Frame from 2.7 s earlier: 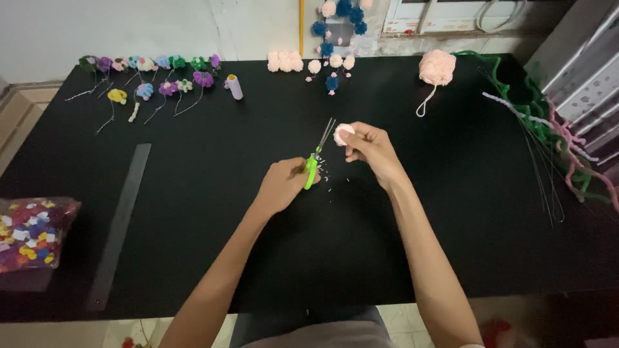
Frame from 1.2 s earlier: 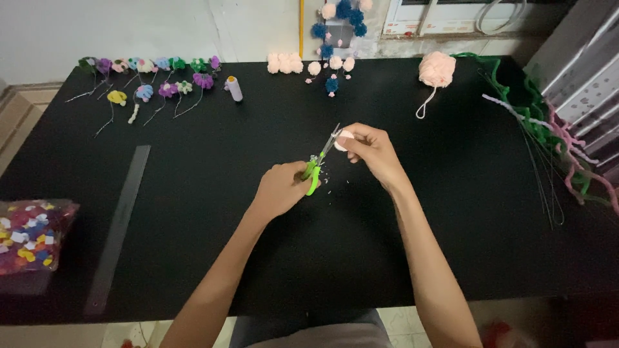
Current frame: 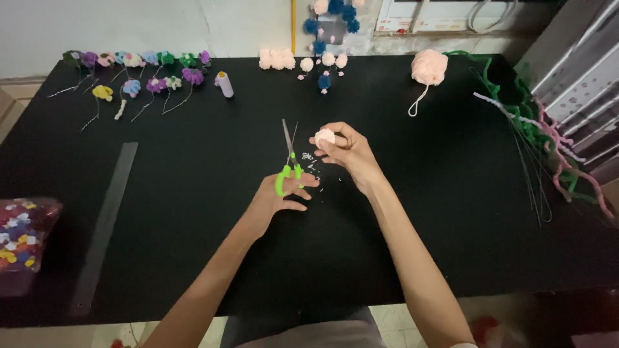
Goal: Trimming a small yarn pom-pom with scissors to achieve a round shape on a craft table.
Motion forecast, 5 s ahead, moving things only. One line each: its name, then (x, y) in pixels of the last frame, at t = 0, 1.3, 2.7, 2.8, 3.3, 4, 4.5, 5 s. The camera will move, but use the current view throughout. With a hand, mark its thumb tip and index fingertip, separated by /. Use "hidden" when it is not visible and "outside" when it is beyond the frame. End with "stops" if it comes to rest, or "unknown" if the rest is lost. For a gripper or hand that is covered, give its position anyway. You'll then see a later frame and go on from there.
green-handled scissors: (292, 162) (299, 165) stops
left hand: (306, 179)/(313, 178) (315, 184)/(310, 185) (304, 186)/(305, 194) (304, 185)/(304, 192) (301, 185)/(306, 193) (299, 187)/(303, 192) (296, 186)/(301, 191) (309, 181)/(306, 188)
right hand: (319, 140)/(322, 132) (320, 133)/(314, 132) (320, 136)/(310, 143) (320, 136)/(310, 143) (321, 134)/(312, 142) (318, 133)/(303, 139) (316, 134)/(302, 140) (315, 137)/(316, 135)

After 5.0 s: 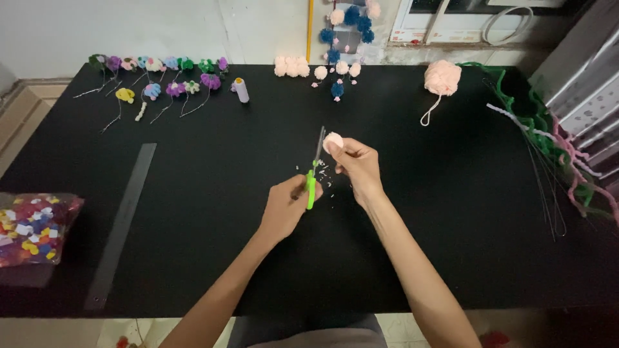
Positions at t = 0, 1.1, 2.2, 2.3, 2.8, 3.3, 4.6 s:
green-handled scissors: (313, 170) (312, 172) (313, 175) (314, 175) (312, 174) (314, 175) (300, 165)
left hand: (319, 187)/(316, 194) (307, 189)/(312, 195) (310, 191)/(316, 198) (311, 191)/(316, 196) (309, 191)/(311, 198) (309, 191)/(314, 199) (298, 182)/(301, 187)
right hand: (326, 144)/(327, 143) (332, 141)/(326, 145) (328, 145)/(321, 148) (331, 143)/(322, 146) (327, 146)/(324, 144) (332, 141)/(329, 145) (343, 135)/(336, 137)

